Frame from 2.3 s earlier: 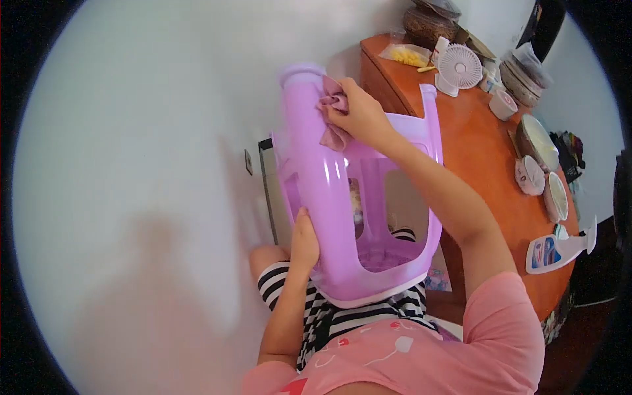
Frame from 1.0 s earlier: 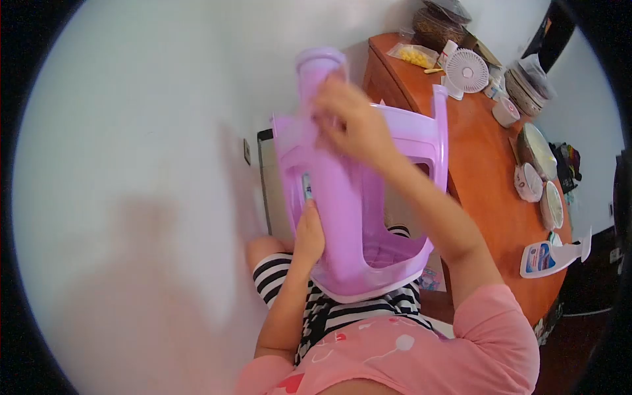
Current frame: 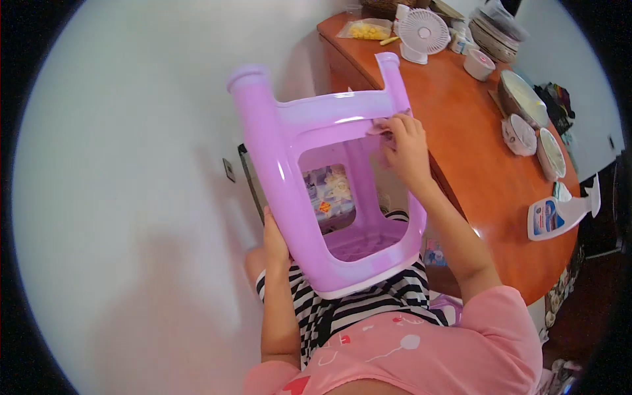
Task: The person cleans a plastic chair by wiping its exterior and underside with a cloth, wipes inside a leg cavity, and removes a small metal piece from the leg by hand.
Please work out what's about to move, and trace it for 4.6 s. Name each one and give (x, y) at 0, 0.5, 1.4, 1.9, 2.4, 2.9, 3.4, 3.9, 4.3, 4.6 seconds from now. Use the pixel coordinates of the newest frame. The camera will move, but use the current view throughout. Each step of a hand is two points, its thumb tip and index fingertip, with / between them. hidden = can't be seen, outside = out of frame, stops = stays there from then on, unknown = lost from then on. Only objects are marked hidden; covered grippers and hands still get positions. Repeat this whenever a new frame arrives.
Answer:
purple plastic stool: (331, 188) (315, 181) (302, 180) (298, 189) (299, 184) (300, 188) (297, 187) stops
pink cloth: (385, 138) (317, 151) (340, 182) (308, 90) (358, 237) (338, 192) (414, 190) (295, 86) (224, 161) (221, 165)
left hand: (267, 206)/(288, 202) (253, 223)/(264, 215) (237, 225)/(236, 221) (365, 249)/(350, 260) (362, 253)/(348, 256) (341, 245)/(338, 240) (374, 235)/(359, 228) (377, 248)/(358, 240) (379, 250)/(368, 240) (379, 254)/(364, 244)
right hand: (384, 141)/(380, 125) (326, 162)/(310, 151) (356, 191)/(354, 168) (315, 98)/(311, 82) (368, 238)/(364, 216) (348, 189)/(347, 173) (416, 203)/(425, 183) (308, 82)/(306, 68) (234, 161)/(226, 150) (236, 174)/(227, 152)

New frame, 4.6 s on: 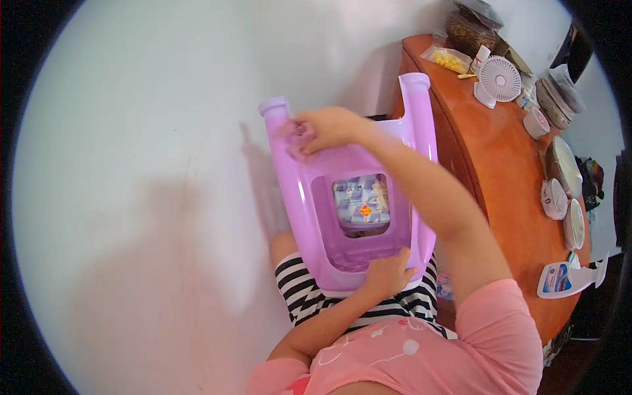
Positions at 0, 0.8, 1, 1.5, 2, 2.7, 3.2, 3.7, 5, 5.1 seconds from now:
purple plastic stool: (354, 188) (374, 156) (371, 157) (373, 166) (349, 159) (373, 141) (374, 166) (384, 162) (373, 168) (375, 170)
pink cloth: (296, 138) (412, 186) (421, 209) (444, 215) (399, 157) (304, 226) (291, 155) (351, 215) (463, 205) (438, 197)
left hand: (414, 269)/(403, 256) (390, 227)/(394, 226) (386, 239)/(390, 226) (353, 246)/(295, 192) (368, 231)/(320, 186) (358, 230)/(331, 189) (364, 231)/(328, 191) (370, 227)/(317, 181) (361, 221)/(311, 174) (362, 221)/(311, 174)
right hand: (311, 152)/(306, 127) (426, 191)/(421, 174) (435, 208)/(431, 193) (447, 221)/(444, 203) (398, 168)/(400, 125) (313, 194)/(284, 184) (307, 171)/(292, 151) (373, 214)/(366, 216) (457, 109)/(444, 86) (425, 118)/(414, 103)

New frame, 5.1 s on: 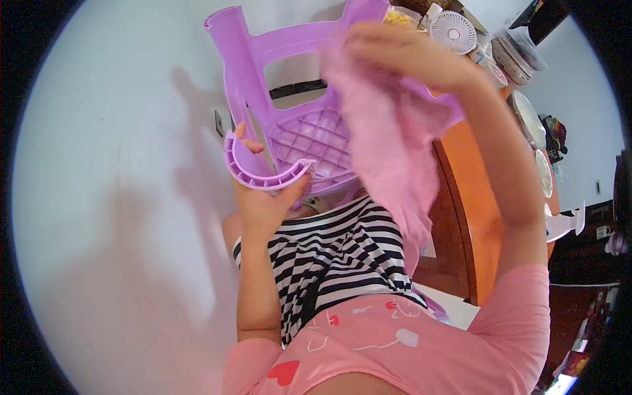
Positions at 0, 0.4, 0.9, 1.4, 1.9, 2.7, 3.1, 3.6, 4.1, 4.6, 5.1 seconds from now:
purple plastic stool: (316, 118) (322, 112) (325, 113) (318, 113) (332, 110) (319, 113) (329, 111) (315, 132) (323, 135) (319, 131) (311, 131)
pink cloth: (390, 138) (330, 182) (384, 162) (405, 151) (305, 185) (387, 163) (375, 181) (521, 83) (344, 198) (353, 197) (386, 178)
left hand: (308, 176)/(247, 133) (312, 171)/(250, 134) (302, 166)/(244, 133) (298, 169)/(238, 133) (294, 170)/(248, 139) (246, 150)/(205, 129) (342, 152)/(335, 157) (267, 149)/(271, 168) (296, 187)/(299, 198) (275, 187)/(284, 195) (281, 187)/(287, 196)
right hand: (366, 53)/(353, 43) (341, 189)/(340, 177) (396, 167)/(392, 158) (415, 156)/(411, 149) (331, 192)/(324, 179) (423, 177)/(421, 166) (414, 190)/(384, 181) (537, 105)/(528, 84) (381, 181)/(371, 173) (385, 187)/(369, 177) (402, 167)/(393, 157)

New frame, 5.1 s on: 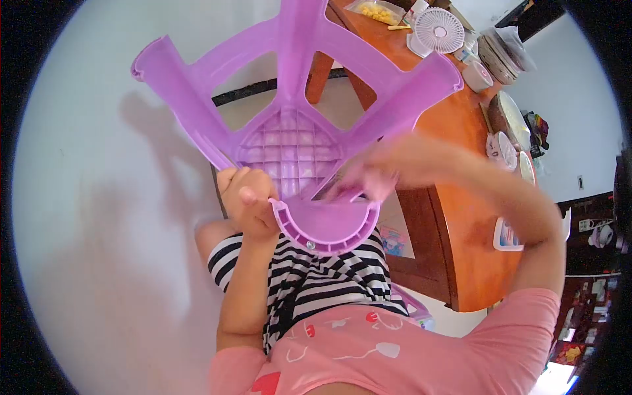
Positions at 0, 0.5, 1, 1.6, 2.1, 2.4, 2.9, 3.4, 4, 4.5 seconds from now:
purple plastic stool: (294, 133) (276, 136) (282, 135) (298, 129) (310, 129) (307, 131) (308, 121) (312, 121) (313, 122) (309, 119)
pink cloth: (370, 183) (388, 150) (382, 156) (395, 152) (360, 206) (399, 162) (329, 205) (445, 229) (373, 156) (383, 165)
left hand: (261, 198)/(267, 204) (253, 183)/(264, 201) (252, 183)/(263, 199) (250, 189)/(255, 199) (247, 183)/(253, 194) (248, 173)/(238, 190) (269, 263)/(265, 233) (387, 195)/(377, 186) (337, 235)/(332, 209) (266, 241)/(289, 201)
right hand: (388, 171)/(378, 160) (409, 165)/(366, 155) (410, 181)/(366, 170) (399, 161)/(383, 152) (359, 204)/(357, 193) (403, 160)/(397, 149) (352, 201)/(353, 193) (461, 219)/(459, 204) (369, 204)/(355, 183) (362, 196)/(349, 183)

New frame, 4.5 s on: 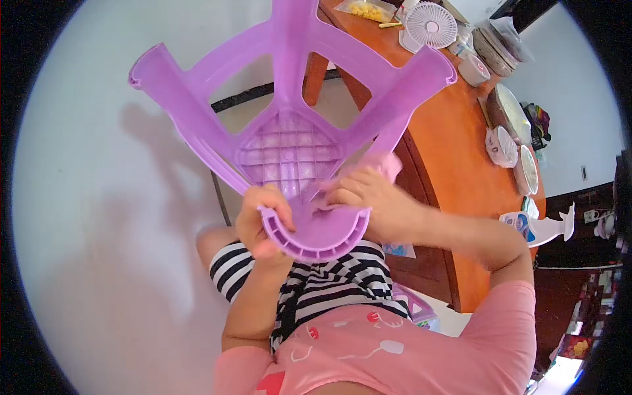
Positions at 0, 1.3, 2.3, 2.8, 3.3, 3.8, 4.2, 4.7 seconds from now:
purple plastic stool: (291, 133) (272, 166) (263, 175) (274, 176) (280, 176) (278, 168) (305, 148) (310, 140)
pink cloth: (375, 170) (394, 172) (415, 124) (399, 169) (424, 114) (397, 121) (390, 181) (449, 237)
left hand: (253, 255)/(279, 213) (389, 335)/(370, 294) (368, 333)/(348, 289) (381, 330)/(362, 286) (374, 325)/(352, 296) (342, 326)/(325, 283) (147, 175)/(205, 172) (339, 284)/(333, 255)
right hand: (356, 202)/(342, 190) (419, 195)/(397, 190) (404, 158)/(411, 151) (388, 208)/(387, 202) (401, 162)/(403, 154) (386, 153)/(385, 143) (385, 205)/(379, 190) (495, 201)/(468, 217)

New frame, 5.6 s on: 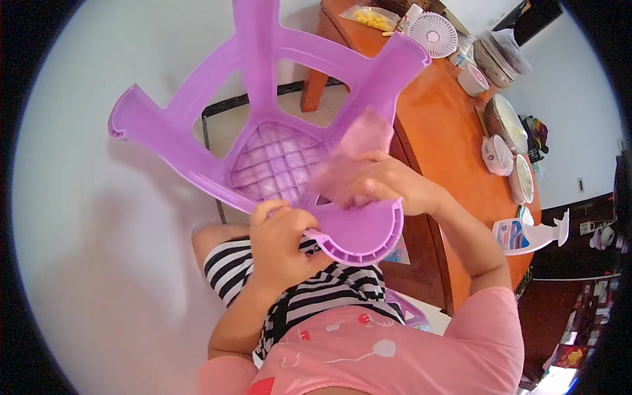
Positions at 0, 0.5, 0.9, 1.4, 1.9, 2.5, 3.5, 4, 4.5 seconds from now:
purple plastic stool: (278, 148) (270, 153) (264, 159) (264, 160) (263, 164) (262, 169) (279, 166) stops
pink cloth: (351, 158) (375, 159) (413, 119) (405, 148) (396, 142) (407, 154) (384, 220) (399, 175) (397, 241)
left hand: (343, 246)/(315, 224) (343, 251)/(313, 233) (371, 271)/(344, 259) (366, 276)/(341, 268) (360, 280)/(341, 271) (365, 281)/(345, 271) (368, 282)/(349, 271) (366, 283)/(346, 271) (369, 273)/(343, 249)
right hand: (380, 186)/(357, 180) (377, 197)/(378, 191) (397, 160)/(400, 148) (395, 154)/(397, 148) (380, 149)/(384, 147) (390, 151)/(396, 147) (391, 218)/(382, 219) (395, 176)/(399, 172) (392, 237)/(400, 245)

